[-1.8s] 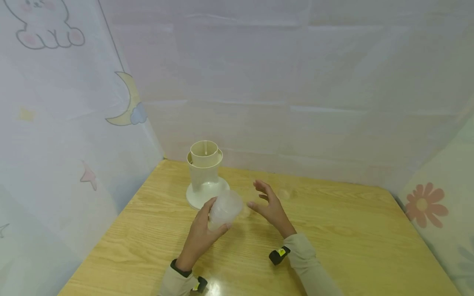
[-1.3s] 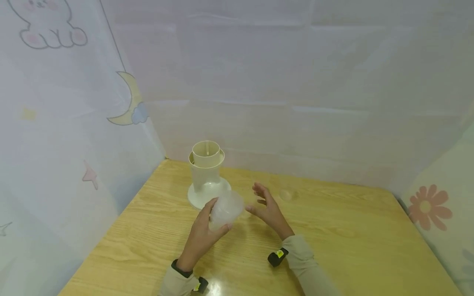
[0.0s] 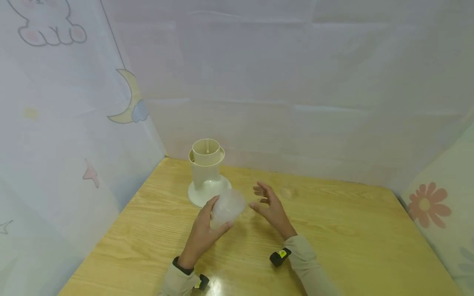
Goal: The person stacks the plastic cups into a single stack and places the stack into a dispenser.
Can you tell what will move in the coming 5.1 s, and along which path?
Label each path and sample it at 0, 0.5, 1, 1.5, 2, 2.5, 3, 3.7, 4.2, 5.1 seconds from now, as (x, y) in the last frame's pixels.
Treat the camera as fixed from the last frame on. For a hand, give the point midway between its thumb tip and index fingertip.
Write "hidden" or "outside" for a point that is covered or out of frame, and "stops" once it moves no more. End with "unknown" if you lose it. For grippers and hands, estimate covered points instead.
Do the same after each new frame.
clear plastic cup: (252, 199) (257, 190) (260, 182) (259, 182) (252, 186) (245, 195) (239, 201) (236, 202) hidden hidden
right hand: (259, 193) (267, 186) (274, 179) (274, 178) (264, 182) (251, 192) (248, 196) (247, 201) (251, 197) (268, 186)

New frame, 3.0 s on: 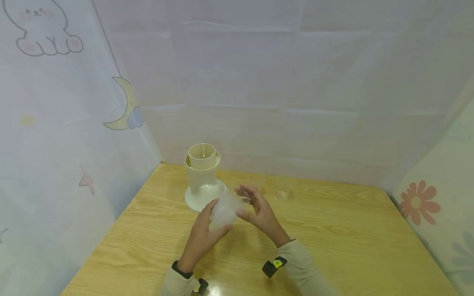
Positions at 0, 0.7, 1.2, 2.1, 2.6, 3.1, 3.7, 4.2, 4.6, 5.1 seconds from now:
right hand: (244, 199) (243, 203) (247, 200) (264, 189) (271, 185) (280, 182) (291, 179) (296, 178) (301, 178) (303, 182)

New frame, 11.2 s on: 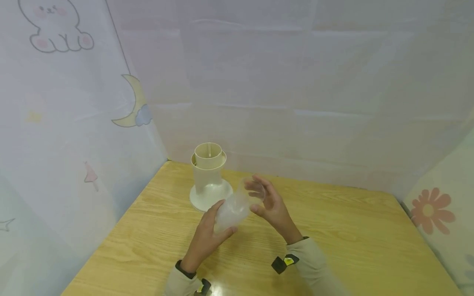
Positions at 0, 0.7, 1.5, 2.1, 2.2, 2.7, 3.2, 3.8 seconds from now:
clear plastic cup: (247, 195) (239, 205) hidden hidden hidden hidden hidden hidden
right hand: (257, 191) (250, 203) (262, 190) (270, 184) (272, 183) (280, 178) (284, 175) (286, 173)

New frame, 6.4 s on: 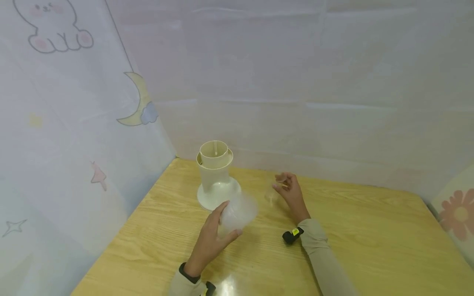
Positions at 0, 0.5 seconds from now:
right hand: (283, 179) (289, 172)

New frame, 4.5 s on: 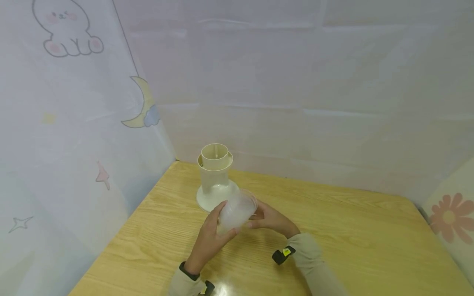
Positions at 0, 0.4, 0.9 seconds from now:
left hand: (238, 216) (238, 214) (240, 206)
right hand: (248, 211) (245, 211) (246, 200)

